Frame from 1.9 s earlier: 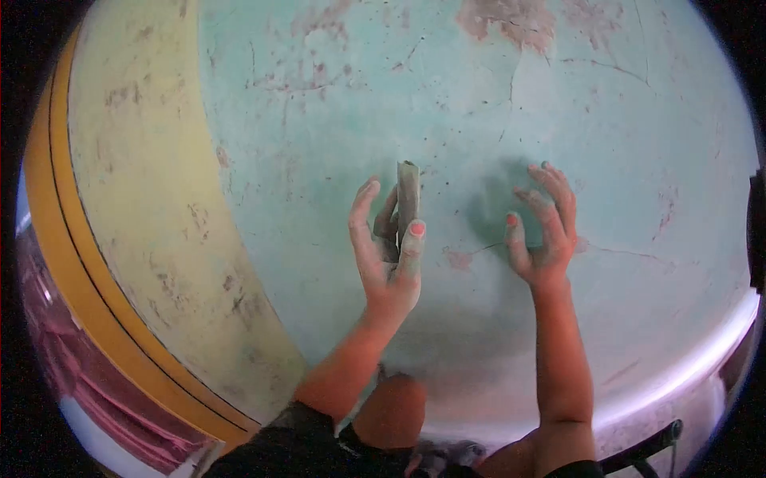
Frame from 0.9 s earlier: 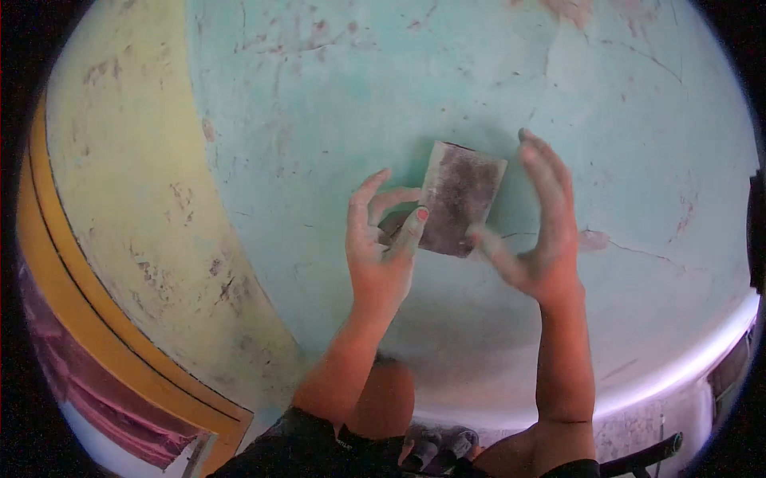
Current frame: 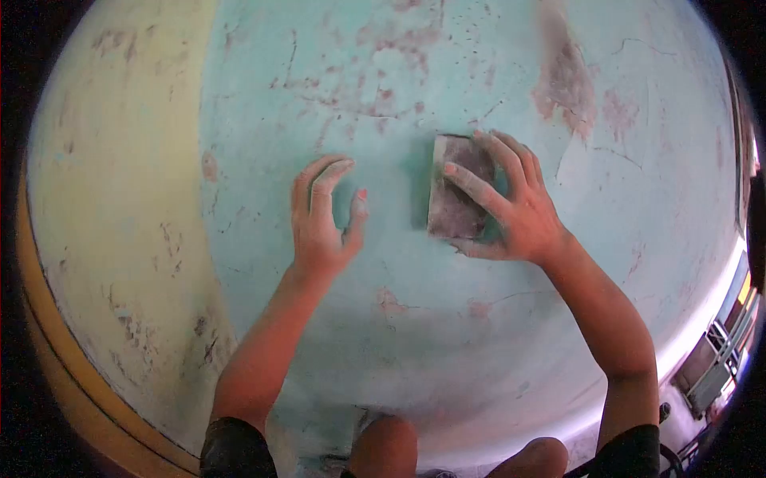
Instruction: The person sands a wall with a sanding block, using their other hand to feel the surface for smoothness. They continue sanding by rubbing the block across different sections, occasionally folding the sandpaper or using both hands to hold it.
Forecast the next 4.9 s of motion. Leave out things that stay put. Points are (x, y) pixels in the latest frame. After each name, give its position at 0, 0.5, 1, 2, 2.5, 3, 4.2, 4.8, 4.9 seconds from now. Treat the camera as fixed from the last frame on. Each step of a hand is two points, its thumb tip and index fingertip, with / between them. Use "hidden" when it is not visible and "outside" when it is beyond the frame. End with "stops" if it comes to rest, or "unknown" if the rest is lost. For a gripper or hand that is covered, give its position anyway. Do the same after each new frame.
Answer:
worn gray sandpaper sanding block: (462, 188) (460, 173) (470, 164) (444, 189) (477, 151) (489, 206) (477, 162) (435, 223) (449, 169)
left hand: (361, 197)/(348, 164) (369, 202)/(365, 173) (366, 202)/(363, 179) (365, 202)/(363, 187) (366, 206)/(363, 187) (368, 207)/(367, 180) (380, 202)/(371, 152) (370, 199)/(365, 151) (372, 200)/(364, 152)
right hand: (470, 241)/(445, 172) (462, 205)/(462, 142) (469, 210)/(457, 144) (455, 215)/(433, 162) (473, 200)/(470, 135) (490, 248)/(482, 183) (482, 204)/(459, 151) (463, 243)/(422, 207) (456, 233)/(421, 179)

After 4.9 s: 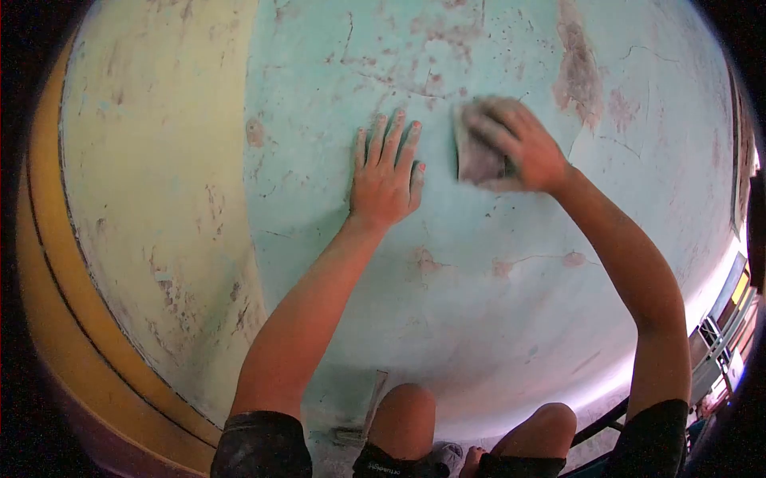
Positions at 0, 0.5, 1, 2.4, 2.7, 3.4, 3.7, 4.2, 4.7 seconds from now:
right hand: (488, 199)/(465, 151) (483, 173)/(475, 112) (486, 172)/(486, 115) (484, 170)/(490, 120) (483, 173)/(487, 123) (480, 172)/(485, 115) (478, 171)/(483, 113) stops

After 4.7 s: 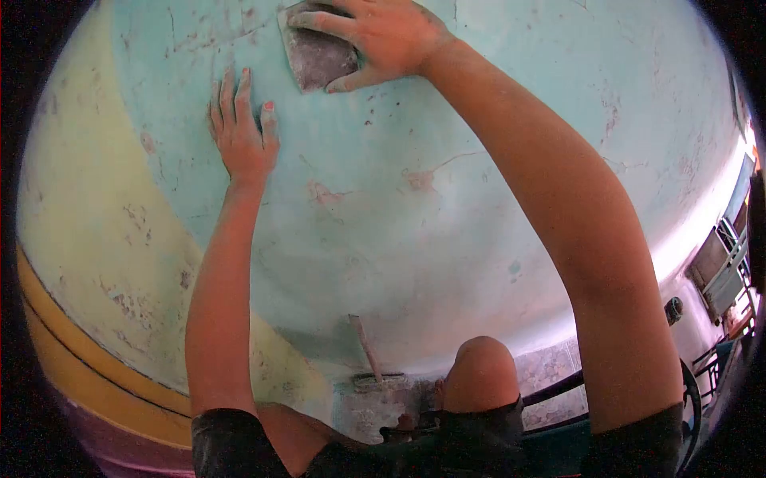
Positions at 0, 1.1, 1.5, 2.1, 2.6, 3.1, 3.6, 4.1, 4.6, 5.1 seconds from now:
left hand: (267, 101)/(248, 70) (264, 120)/(241, 88) (262, 164)/(238, 137) (272, 170)/(256, 143) (271, 188)/(253, 163) (249, 94)/(230, 69) (257, 49)/(244, 24) stops

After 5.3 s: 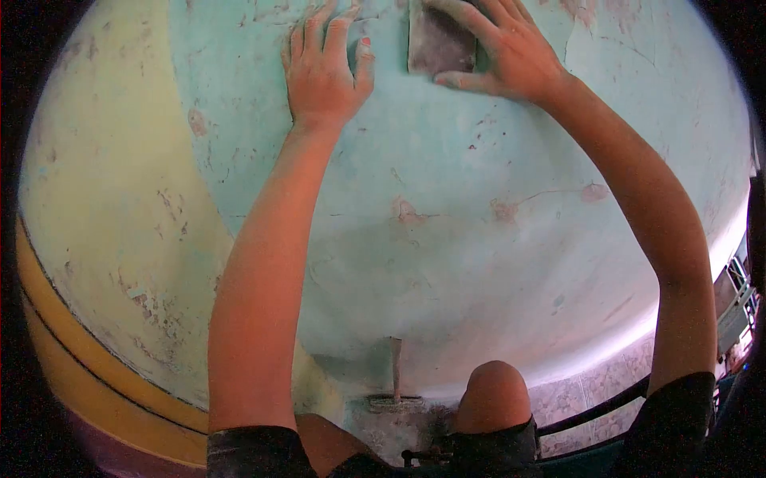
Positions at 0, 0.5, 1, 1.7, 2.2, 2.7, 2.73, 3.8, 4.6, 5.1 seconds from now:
worn gray sandpaper sanding block: (443, 33) (427, 104) (429, 17) outside (427, 99) (434, 49) (433, 21) (433, 79) stops
right hand: (443, 82)/(427, 2) (442, 120)/(403, 62) (433, 72)/outside (457, 53)/outside (448, 112)/(402, 59) (452, 94)/(409, 30) (446, 69)/outside (450, 125)/(408, 58) stops

